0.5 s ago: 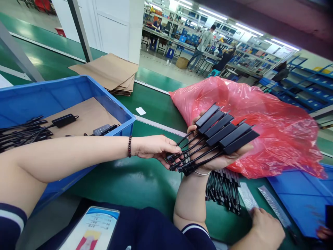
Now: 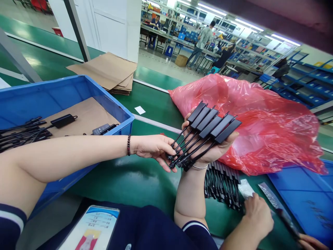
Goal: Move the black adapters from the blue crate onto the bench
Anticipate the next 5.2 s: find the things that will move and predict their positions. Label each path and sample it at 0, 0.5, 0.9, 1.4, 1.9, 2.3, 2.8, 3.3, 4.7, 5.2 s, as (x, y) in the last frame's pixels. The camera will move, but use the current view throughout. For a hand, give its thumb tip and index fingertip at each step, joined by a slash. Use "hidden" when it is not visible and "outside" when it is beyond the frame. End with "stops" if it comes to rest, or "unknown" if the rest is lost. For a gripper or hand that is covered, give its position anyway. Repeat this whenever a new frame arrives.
bunch of black cabled adapters: (208, 128) (199, 126) (191, 125) (196, 127) (200, 127) (210, 130) (217, 134) (189, 163) (173, 157) (172, 157)
left hand: (181, 156)/(183, 156) (186, 150)/(193, 151) (180, 137)/(190, 142) (181, 148)/(183, 147) (180, 155)/(179, 149) (181, 162)/(179, 154) (181, 163)/(183, 155) (171, 133)/(170, 126) (107, 80)/(110, 81) (70, 119)/(77, 112)

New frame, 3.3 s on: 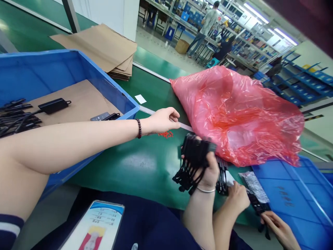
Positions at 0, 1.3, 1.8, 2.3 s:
bunch of black cabled adapters: (195, 157) (175, 149) stops
left hand: (181, 127)/(179, 119) (114, 59)/(116, 60) (64, 104)/(71, 96) (86, 114)/(92, 100)
right hand: (198, 151)/(192, 142) (167, 148)/(180, 141) unknown

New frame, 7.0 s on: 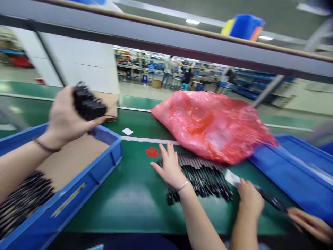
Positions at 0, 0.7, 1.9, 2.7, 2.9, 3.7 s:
bunch of black cabled adapters: (88, 104) (136, 148) (129, 134) (129, 135) (130, 135) (137, 140)
left hand: (106, 118)/(83, 85) (147, 146)/(153, 142) (122, 131)/(140, 126) (127, 132)/(139, 128) (128, 132)/(139, 128) unknown
right hand: (153, 164)/(161, 145) (134, 162)/(137, 134) (130, 168)/(125, 161) (131, 172)/(125, 163) (133, 173)/(127, 165) (136, 186)/(129, 179)

